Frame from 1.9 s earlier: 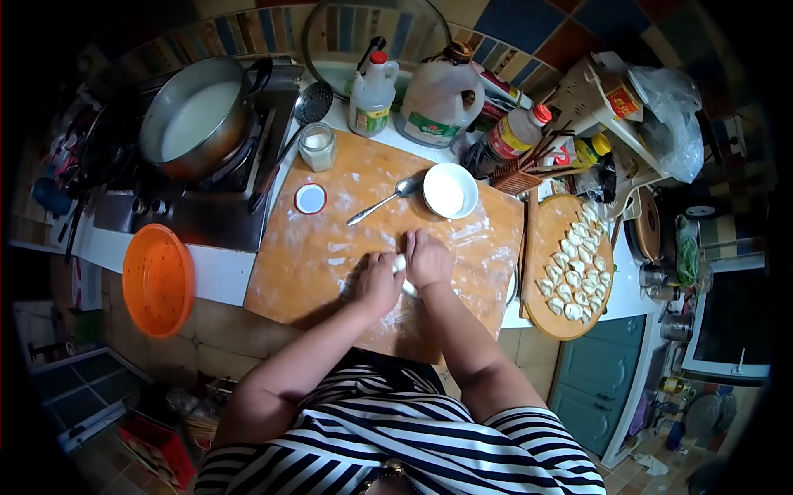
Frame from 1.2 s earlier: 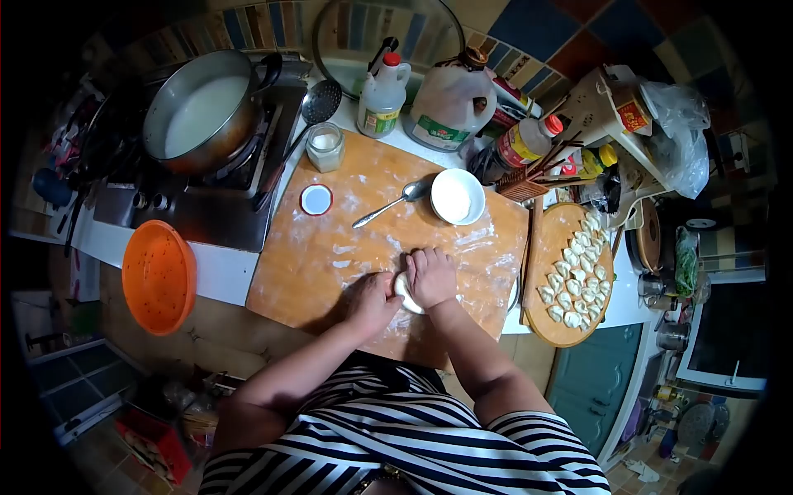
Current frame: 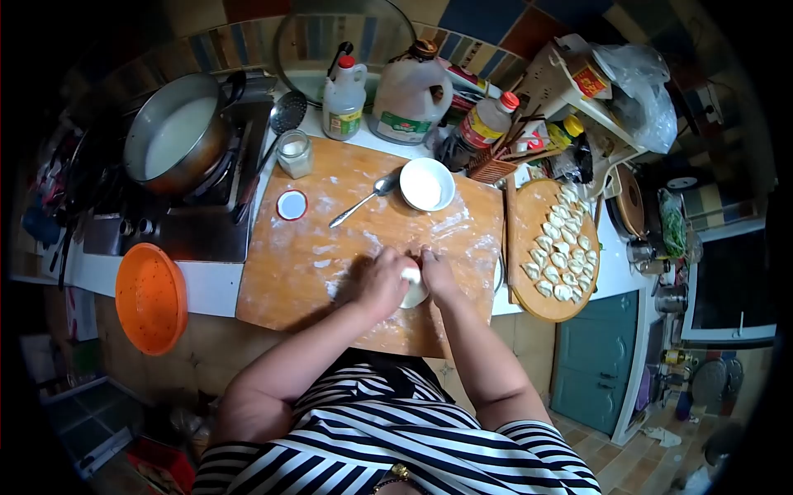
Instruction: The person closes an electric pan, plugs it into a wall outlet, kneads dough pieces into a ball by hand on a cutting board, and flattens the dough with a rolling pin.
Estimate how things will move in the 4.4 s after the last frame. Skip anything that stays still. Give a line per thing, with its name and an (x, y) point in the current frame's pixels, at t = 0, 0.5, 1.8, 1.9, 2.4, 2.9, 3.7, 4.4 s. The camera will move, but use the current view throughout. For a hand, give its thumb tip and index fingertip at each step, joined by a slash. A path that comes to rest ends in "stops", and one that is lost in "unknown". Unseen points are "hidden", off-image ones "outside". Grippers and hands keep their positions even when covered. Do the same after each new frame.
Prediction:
white dough: (413, 286) (398, 274) (420, 299) (400, 290) (407, 271) (396, 289) (399, 291) (414, 274)
left hand: (407, 282)/(413, 268) (400, 292)/(396, 272) (410, 301)/(417, 281) (398, 301)/(398, 276) (398, 273)/(398, 255) (381, 298)/(377, 281) (369, 296)/(364, 279) (379, 297)/(376, 282)
right hand: (425, 246)/(418, 258) (396, 235)/(404, 241) (426, 249)/(422, 271) (405, 261)/(411, 269) (422, 233)/(425, 244) (391, 253)/(398, 255) (393, 261)/(401, 264) (451, 241)/(452, 251)

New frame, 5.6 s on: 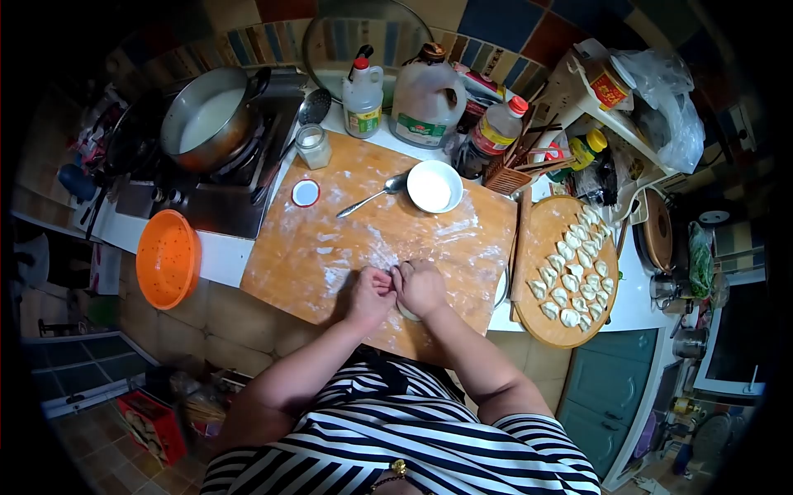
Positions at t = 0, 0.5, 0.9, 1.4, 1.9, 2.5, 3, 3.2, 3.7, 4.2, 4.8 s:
white dough: (410, 302) (408, 301) (408, 294) (403, 293) (363, 307) (362, 308) (363, 308) (363, 307) (363, 309) (325, 286) (397, 271)
left hand: (395, 292)/(384, 277) (350, 272)/(346, 262) (364, 283)/(361, 273) (372, 282)/(381, 286) (367, 306)/(362, 286) (368, 305)/(362, 287) (367, 304)/(360, 288) (367, 304)/(361, 288) (366, 304)/(361, 288) (326, 283)/(320, 267) (407, 284)/(409, 250)
right hand: (394, 267)/(403, 273) (384, 266)/(391, 237) (398, 249)/(407, 226) (400, 288)/(415, 294) (446, 193)/(449, 189) (422, 186)/(422, 183) (420, 226)/(422, 205) (423, 223)/(420, 204) (422, 256)/(415, 238) (353, 308)/(347, 277) (484, 281)/(492, 271)

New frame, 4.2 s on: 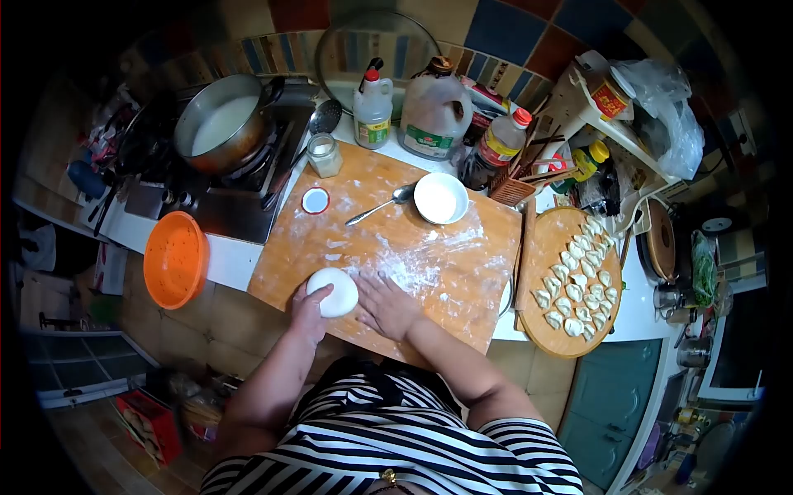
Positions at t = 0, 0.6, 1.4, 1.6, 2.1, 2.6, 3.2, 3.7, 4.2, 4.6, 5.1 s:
white dough: (332, 292) (406, 280) (411, 278) (404, 284) (409, 285) (389, 290) (397, 296) (398, 285) stops
wooden rolling pin: (528, 246) (528, 246) (526, 256) (519, 270) (505, 287) (475, 293) (467, 302) (396, 290) (402, 281) (412, 263) (417, 258)
left hand: (333, 288)/(328, 273) (413, 292)/(416, 258) (437, 293)/(443, 257) (435, 280)/(434, 245) (403, 299)/(407, 278) (432, 310)/(439, 272) (403, 284)/(396, 270) (365, 269)/(367, 254) (393, 255)/(383, 217) (398, 222)/(387, 186) (399, 214)/(386, 179)
right hand: (360, 314)/(354, 284) (489, 290)/(497, 279) (516, 277)/(532, 265) (506, 301)/(525, 286) (492, 318)/(510, 300) (467, 331)/(483, 312) (458, 337)/(475, 317) (422, 322)/(426, 302) (434, 265)/(455, 246) (450, 235)/(474, 219) (453, 230)/(477, 214)

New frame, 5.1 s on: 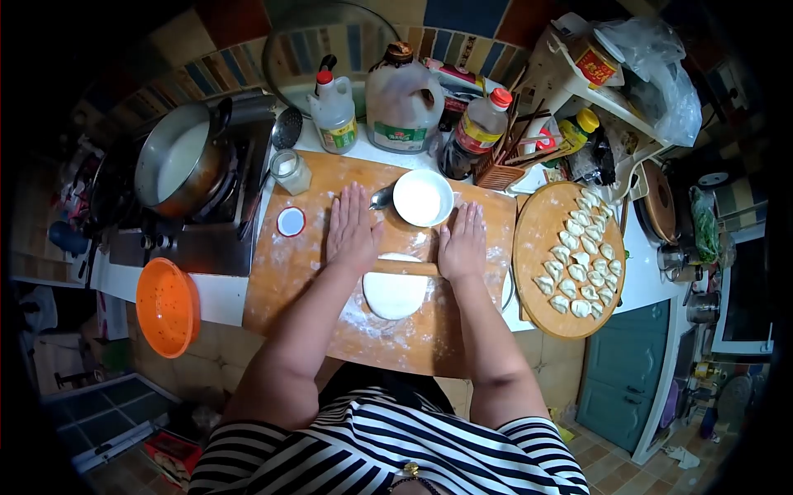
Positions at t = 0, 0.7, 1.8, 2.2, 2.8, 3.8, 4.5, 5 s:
white dough: (395, 287) (395, 287) (395, 287) (395, 287) (395, 287) (393, 296) (382, 297) (382, 297)
wooden rolling pin: (406, 267) (399, 299) (396, 277) (393, 299) (395, 270) (388, 302) (378, 318) (386, 294)
left hand: (380, 223)/(359, 188) (381, 300)/(367, 263) (377, 247)/(352, 212) (376, 299)/(362, 256) (377, 249)/(359, 211) (389, 285)/(381, 264) (340, 292)/(334, 275) (365, 299)/(345, 257)
right hand: (441, 230)/(464, 208) (426, 294)/(445, 261) (424, 237)/(449, 214) (423, 286)/(445, 258) (431, 238)/(458, 216) (421, 317)/(430, 299) (423, 331)/(425, 310) (421, 297)/(441, 267)

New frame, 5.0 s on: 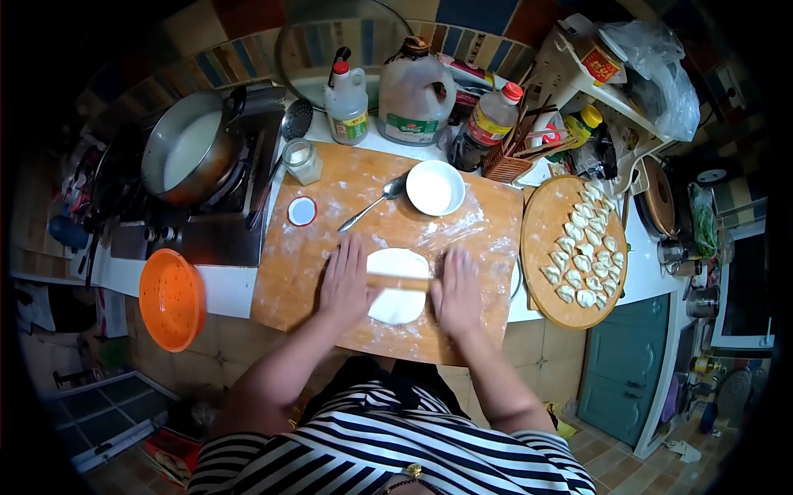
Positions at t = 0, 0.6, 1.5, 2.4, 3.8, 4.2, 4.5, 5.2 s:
white dough: (396, 286) (396, 286) (414, 279) (401, 300) (405, 290) (384, 239) (413, 246) (363, 278)
wooden rolling pin: (399, 282) (397, 297) (412, 342) (407, 308) (412, 324) (465, 332) (486, 340) (475, 319)
left hand: (378, 288)/(359, 246) (370, 305)/(361, 269) (400, 275)/(392, 259) (384, 338)/(368, 292) (400, 282)/(401, 268) (390, 265)/(394, 245) (444, 247)/(442, 232) (367, 318)/(384, 300)
right hand: (434, 285)/(453, 256) (433, 311)/(440, 287) (458, 334)/(452, 324) (436, 320)/(452, 288) (458, 335)/(460, 320) (501, 363)/(513, 349) (510, 376)/(523, 363) (505, 355)/(515, 342)

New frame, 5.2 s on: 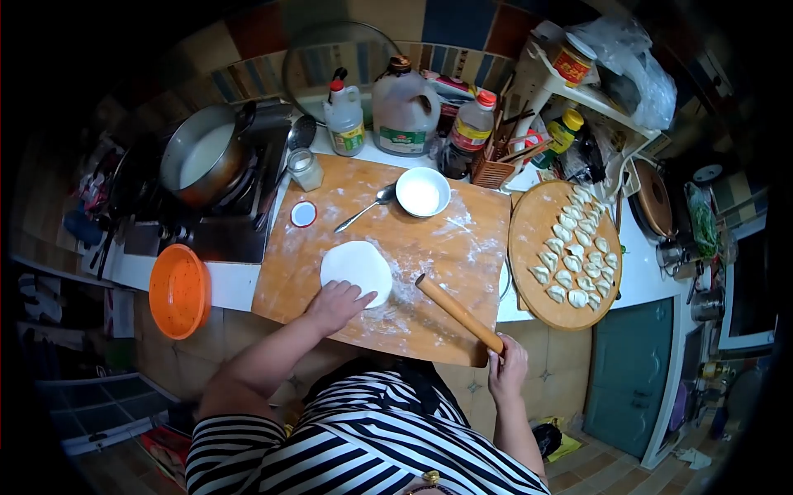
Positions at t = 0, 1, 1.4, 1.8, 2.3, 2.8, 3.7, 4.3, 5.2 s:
white dough: (356, 273) (397, 280) (397, 280) (397, 280) (399, 282) (409, 281) (396, 283) (396, 283) (402, 278)
wooden rolling pin: (461, 314) (403, 280) (399, 282) (406, 251) (398, 302) (402, 331) (404, 301) (402, 298) (398, 317)
left hand: (358, 312)/(375, 295) (378, 261)/(372, 232) (380, 281)/(364, 241) (386, 223)/(367, 187) (389, 257)/(380, 241) (403, 259)/(397, 248) (380, 316)/(370, 277) (376, 321)/(366, 283) (396, 272)/(386, 259)
right hand: (492, 351)/(501, 337) (434, 285)/(443, 258) (430, 290)/(447, 257) (434, 221)/(455, 196) (442, 305)/(440, 294) (448, 331)/(444, 318) (434, 311)/(448, 280) (433, 312)/(446, 283) (446, 326)/(448, 311)

